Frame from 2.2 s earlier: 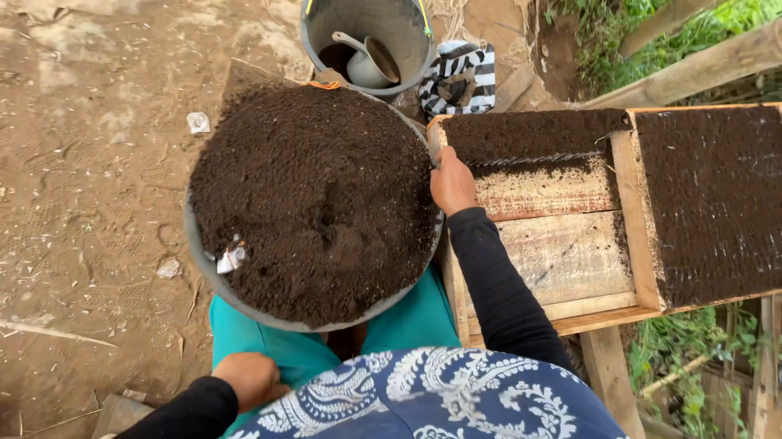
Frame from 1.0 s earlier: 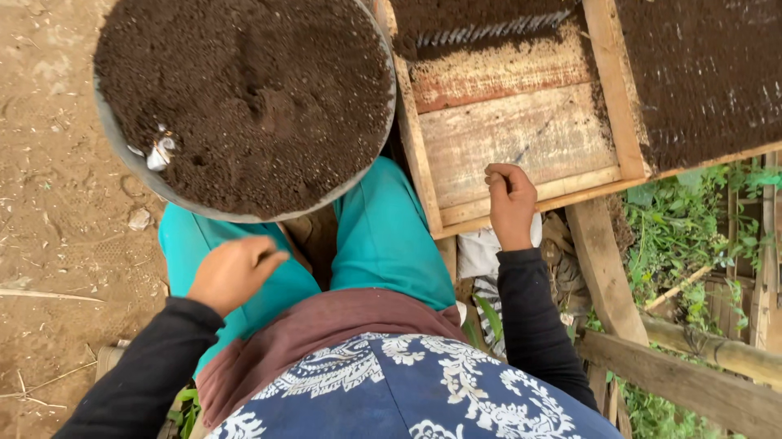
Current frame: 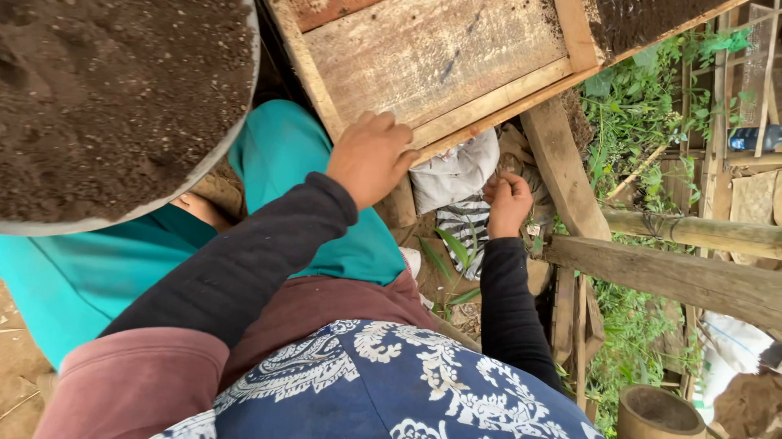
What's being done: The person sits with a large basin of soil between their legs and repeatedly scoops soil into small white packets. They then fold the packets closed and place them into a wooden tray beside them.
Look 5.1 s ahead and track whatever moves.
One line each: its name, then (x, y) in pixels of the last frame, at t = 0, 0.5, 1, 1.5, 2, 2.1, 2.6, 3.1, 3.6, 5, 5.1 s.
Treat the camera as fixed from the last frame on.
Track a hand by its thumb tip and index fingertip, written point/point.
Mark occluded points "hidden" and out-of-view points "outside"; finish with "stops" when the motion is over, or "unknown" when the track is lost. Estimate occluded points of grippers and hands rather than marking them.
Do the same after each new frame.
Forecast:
rubber-banded bundle of white plastic packets: hidden hidden hidden hidden hidden hidden (598, 117) (424, 121) (331, 145) (317, 119) (314, 120)
left hand: (411, 156)/(403, 146) (448, 153)/(452, 124) (439, 143)/(451, 113) (438, 140)/(460, 113) (438, 147)/(461, 118) (443, 143)/(460, 118) (451, 166)/(458, 128) (387, 56)/(459, 122) (302, 90)/(363, 78) (352, 142)/(321, 76) (346, 140)/(317, 75)
right hand: (505, 181)/(501, 174) (458, 183)/(456, 180) (445, 154)/(443, 158) (430, 149)/(429, 153) (453, 148)/(450, 155) (462, 147)/(458, 155) (612, 128)/(593, 114) (439, 152)/(458, 102) (435, 143)/(431, 122) (362, 141)/(359, 125) (356, 141)/(354, 124)

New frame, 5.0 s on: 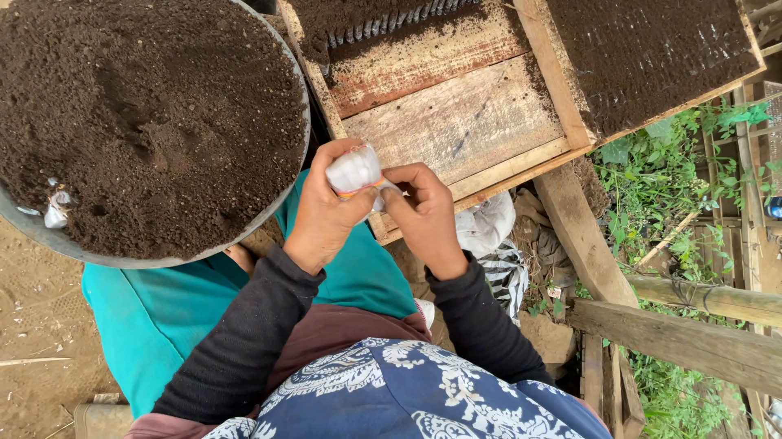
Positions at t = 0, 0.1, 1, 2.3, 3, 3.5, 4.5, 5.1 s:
rubber-banded bundle of white plastic packets: (356, 174) (354, 174) (342, 178) (356, 194) (350, 186) (343, 186) (215, 204) (111, 229)
left hand: (381, 192)/(361, 144) (377, 190)/(359, 143) (346, 182)/(342, 154) (373, 193)/(360, 165) (375, 191)/(355, 161) (372, 199)/(348, 169) (255, 205)/(225, 186) (174, 222)/(137, 207)
right hand: (389, 191)/(387, 179) (384, 191)/(383, 178) (372, 196)/(364, 170) (380, 200)/(386, 194) (376, 203)/(377, 193) (368, 199)/(367, 193) (261, 214)/(265, 210) (139, 219)/(173, 235)

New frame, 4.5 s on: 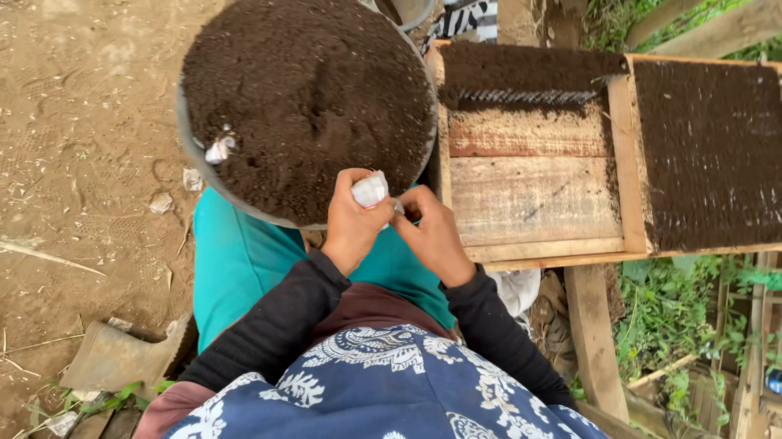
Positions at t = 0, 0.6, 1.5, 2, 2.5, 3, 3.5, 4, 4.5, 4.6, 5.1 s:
rubber-banded bundle of white plastic packets: (370, 189) (285, 179) (229, 110) (241, 116) (240, 108) (232, 97) (232, 97) (244, 117) (196, 110) (201, 115) (225, 135)
small stack of flat plastic packets: hidden hidden (314, 91) (336, 96) (404, 52) (348, 87) (401, 13) (371, 53) (365, 50) stops
left hand: (395, 201)/(373, 177) (326, 191)/(295, 169) (238, 123)/(229, 91) (267, 145)/(211, 79) (275, 140)/(205, 72) (328, 97)/(340, 109) (259, 109)/(241, 100) (259, 146)/(216, 99) (200, 122)/(196, 87) (197, 126)/(208, 89) (231, 143)/(230, 111)
right hand: (396, 209)/(398, 208) (312, 179)/(324, 200) (329, 98)/(314, 116) (349, 107)/(336, 119) (412, 69)/(399, 75) (354, 99)/(349, 96) (411, 12)/(410, 7) (376, 66)/(370, 30) (281, 84)/(263, 63) (255, 88)/(243, 70) (258, 103)/(254, 104)

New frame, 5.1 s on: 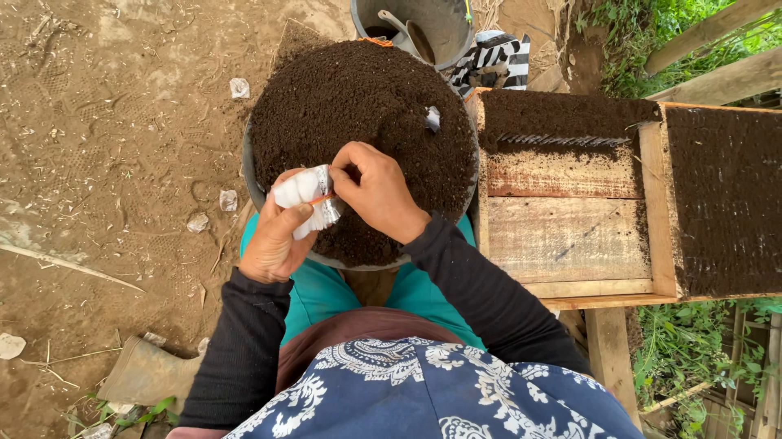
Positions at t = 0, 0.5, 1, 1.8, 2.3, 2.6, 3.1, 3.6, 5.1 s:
rubber-banded bundle of white plastic packets: (307, 199) (303, 207) (354, 233) (331, 209) (331, 218) (337, 218) (322, 203) (330, 221) (310, 205)
left hand: (312, 207)/(308, 173) (304, 215)/(319, 184) (361, 257)/(344, 169) (340, 237)/(301, 167) (344, 242)/(304, 167) (330, 242)/(310, 172) (331, 222)/(285, 164) (335, 235)/(325, 198) (296, 199)/(299, 188)
right hand: (335, 169)/(332, 169) (367, 162)/(367, 165) (335, 193)/(335, 194) (341, 250)/(333, 175) (321, 251)/(316, 195) (318, 252)/(332, 197) (315, 229)/(328, 172) (334, 225)/(334, 174) (333, 237)/(341, 180)

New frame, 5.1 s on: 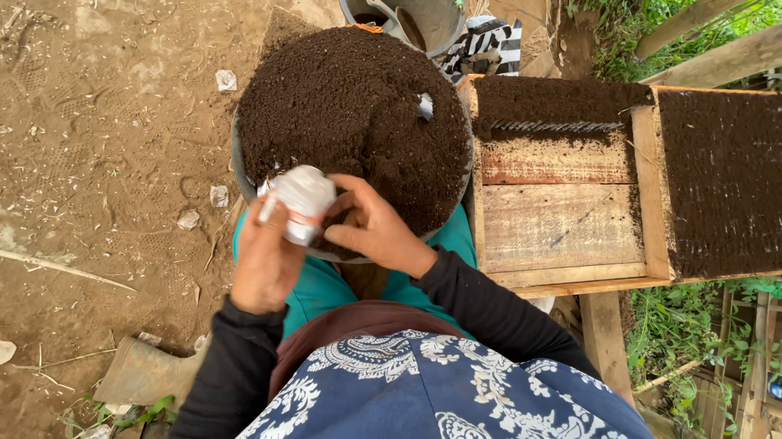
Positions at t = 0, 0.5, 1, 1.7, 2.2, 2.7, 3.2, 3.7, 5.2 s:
rubber-banded bundle of white plastic packets: (299, 202) (270, 171) (258, 174) stops
small translucent plastic packet: hidden hidden (439, 98) (388, 135) (422, 157) (423, 180) (388, 160) (388, 178) (346, 160)
left hand: (285, 196)/(287, 184) (261, 169)/(237, 148) (242, 146)/(228, 136) (379, 125)/(381, 133) (415, 168)/(421, 181) (419, 180)/(422, 189) (367, 149)/(376, 129) (376, 168)/(380, 157) (327, 112)/(347, 141)
right hand: (324, 234)/(331, 176) (433, 89)/(431, 85) (455, 102)/(457, 105) (397, 118)/(397, 123) (445, 142)/(438, 150) (451, 184)/(440, 176) (411, 165)/(401, 141) (425, 107)/(421, 92) (374, 171)/(374, 117)

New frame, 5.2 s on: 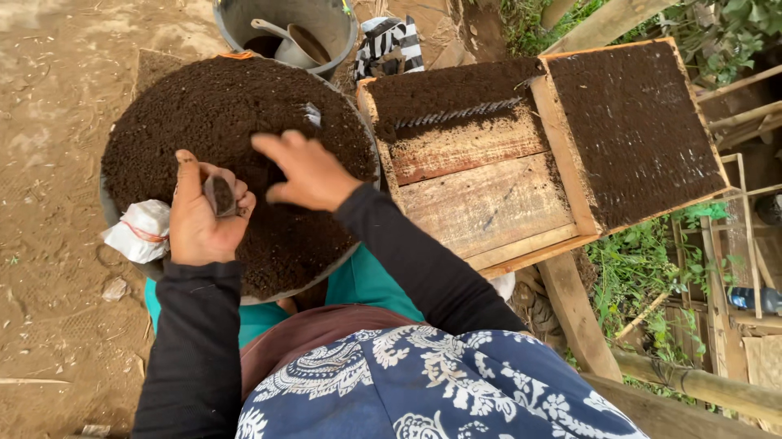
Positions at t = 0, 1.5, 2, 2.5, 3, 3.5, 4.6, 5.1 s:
small translucent plastic packet: (220, 195) (415, 123) hidden hidden hidden hidden hidden hidden
small translucent plastic packet: hidden hidden hidden (308, 109) (301, 180) (278, 181) (270, 214) (225, 215)
left hand: (182, 150)/(216, 174) (214, 196)/(230, 200) (217, 195)/(231, 198) (228, 214)/(234, 215) (292, 201)/(300, 204) (270, 201)/(281, 203) (258, 212)/(259, 207) (192, 212)/(195, 200)
right hand: (267, 197)/(250, 142) (416, 125)/(423, 119) (392, 111)/(387, 102) (321, 113)/(330, 122) (321, 168)/(314, 170) (317, 152)/(309, 163) (282, 213)/(282, 216) (277, 202)/(264, 173)

